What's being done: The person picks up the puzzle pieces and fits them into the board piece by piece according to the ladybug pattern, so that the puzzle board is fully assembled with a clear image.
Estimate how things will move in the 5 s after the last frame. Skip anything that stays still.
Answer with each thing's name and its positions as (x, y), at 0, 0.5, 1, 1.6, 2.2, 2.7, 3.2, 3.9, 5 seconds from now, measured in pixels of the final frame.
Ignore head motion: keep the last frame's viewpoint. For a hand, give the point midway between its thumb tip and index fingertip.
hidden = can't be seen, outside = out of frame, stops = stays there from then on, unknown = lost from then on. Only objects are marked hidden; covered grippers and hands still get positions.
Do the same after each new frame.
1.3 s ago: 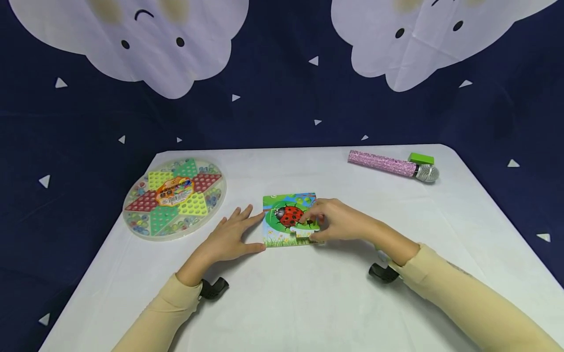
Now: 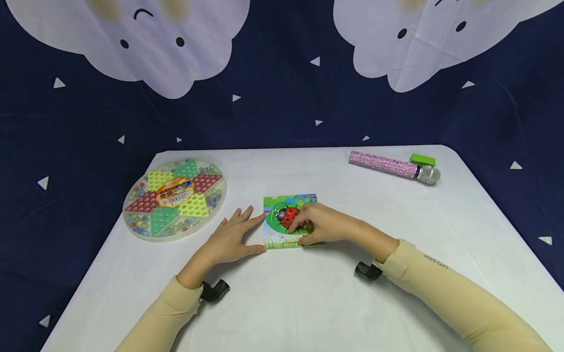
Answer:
right hand: (295, 240) (294, 237) (295, 237) (296, 236) (330, 226) (365, 232) (385, 243) (395, 255) (394, 254)

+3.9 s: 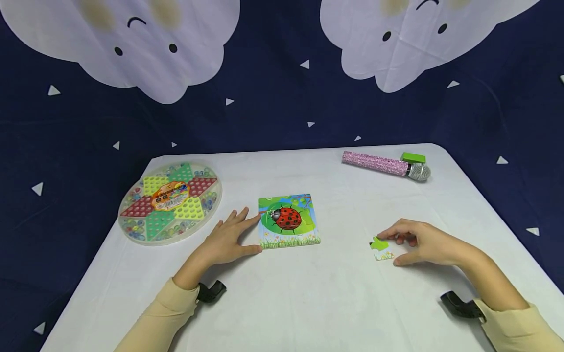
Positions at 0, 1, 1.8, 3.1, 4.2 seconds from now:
green and white corner puzzle piece: (381, 248) (380, 248) (378, 248) (329, 226) (310, 231)
right hand: (388, 251) (387, 250) (382, 250) (332, 227) (310, 233)

